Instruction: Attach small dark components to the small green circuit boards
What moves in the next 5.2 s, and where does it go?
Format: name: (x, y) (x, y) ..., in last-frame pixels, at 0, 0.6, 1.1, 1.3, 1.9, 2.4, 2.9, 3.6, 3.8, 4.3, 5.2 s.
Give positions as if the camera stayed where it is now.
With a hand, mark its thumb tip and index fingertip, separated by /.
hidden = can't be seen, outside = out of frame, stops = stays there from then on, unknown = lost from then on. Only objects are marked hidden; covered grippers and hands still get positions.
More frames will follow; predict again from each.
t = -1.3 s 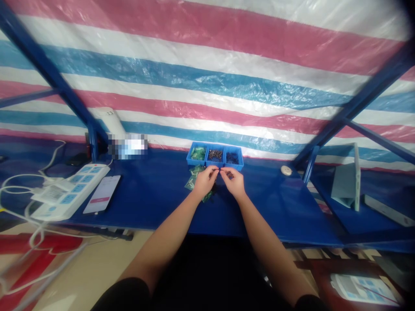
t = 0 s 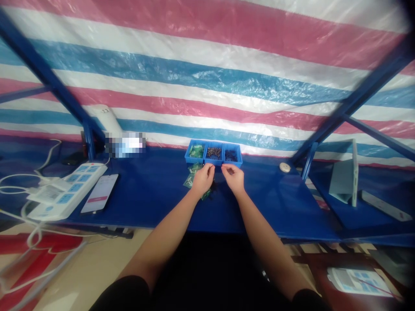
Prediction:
pile of green circuit boards: (191, 176) (191, 176) (188, 180) (209, 172) (205, 172) (203, 172) (196, 169) stops
left hand: (214, 169)/(215, 169) (211, 168)/(212, 169) (206, 165)/(207, 165) (197, 162)/(199, 162) (194, 166)/(194, 163) (201, 168)/(199, 164) (215, 172)/(216, 169) (218, 171)/(218, 172) (216, 170)/(217, 168) stops
right hand: (224, 168)/(223, 166) (211, 191)/(211, 175) (208, 181)/(208, 170) (210, 178)/(211, 169) (203, 183)/(205, 182) (212, 179)/(215, 179) (222, 168)/(220, 168) stops

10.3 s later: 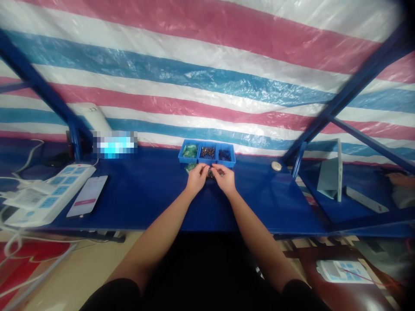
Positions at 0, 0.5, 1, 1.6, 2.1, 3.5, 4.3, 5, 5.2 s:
small green circuit board: hidden hidden hidden hidden hidden (219, 174) (219, 174) (220, 172) (222, 164)
right hand: (214, 169)/(213, 165) (214, 168)/(213, 164) (215, 168)/(213, 165) (215, 168)/(214, 165) (214, 168)/(213, 165) (222, 163)/(223, 163) (225, 162)/(224, 160) (217, 175)/(217, 170) (227, 163)/(227, 161)

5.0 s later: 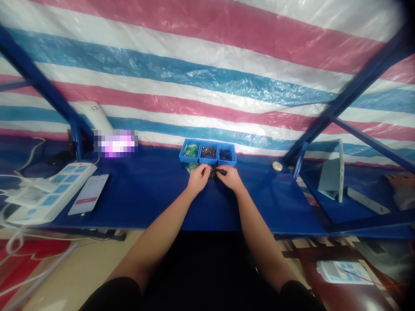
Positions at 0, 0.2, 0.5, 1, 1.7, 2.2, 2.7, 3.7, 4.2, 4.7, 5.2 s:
small green circuit board: (221, 172) (223, 163) (244, 165) (239, 165) (234, 171) (236, 170) (234, 171) (231, 171) (234, 169) (215, 173) (212, 167)
left hand: (209, 169)/(210, 171) (209, 169)/(210, 171) (209, 169)/(210, 171) (209, 169)/(210, 171) (209, 169)/(210, 171) (207, 168)/(209, 170) (198, 165)/(200, 163) (189, 161)/(188, 156) (193, 161)/(189, 154) (212, 170)/(211, 170) (210, 168)/(209, 168)
right hand: (218, 174)/(218, 169) (228, 163)/(227, 161) (250, 162)/(247, 162) (243, 159)/(237, 163) (240, 162)/(234, 167) (243, 162)/(237, 168) unknown

